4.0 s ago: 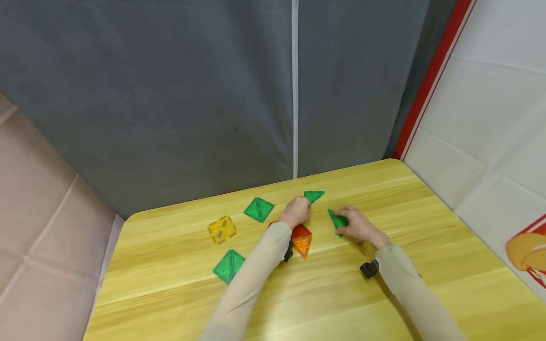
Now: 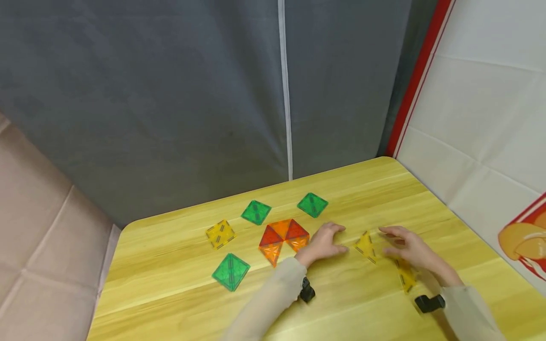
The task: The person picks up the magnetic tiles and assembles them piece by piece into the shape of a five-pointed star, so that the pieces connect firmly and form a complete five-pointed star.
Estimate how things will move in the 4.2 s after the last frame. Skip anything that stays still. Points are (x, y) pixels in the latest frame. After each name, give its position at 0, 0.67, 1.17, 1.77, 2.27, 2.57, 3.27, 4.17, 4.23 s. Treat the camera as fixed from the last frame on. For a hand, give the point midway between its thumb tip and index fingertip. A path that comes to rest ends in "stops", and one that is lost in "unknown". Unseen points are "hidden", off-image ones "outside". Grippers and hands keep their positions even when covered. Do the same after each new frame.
yellow triangular magnetic tile: (366, 246) (369, 248) (369, 248) (347, 241) (335, 236) (335, 234) (335, 233) hidden hidden
yellow triangular magnetic tile: (406, 276) (405, 274) (404, 272) (381, 253) (356, 235) (347, 231) stops
left hand: (349, 240) (378, 249) (378, 250) (357, 244) (343, 237) (342, 235) (341, 232) (308, 227) (305, 227)
right hand: (383, 242) (405, 276) (401, 275) (377, 256) (354, 238) (344, 233) (342, 232) (313, 224) (310, 225)

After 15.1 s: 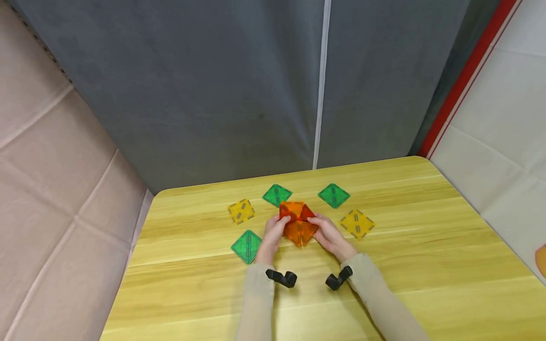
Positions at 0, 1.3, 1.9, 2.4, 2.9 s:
right hand: (307, 216) (306, 222) (306, 219) (305, 224) (301, 229)

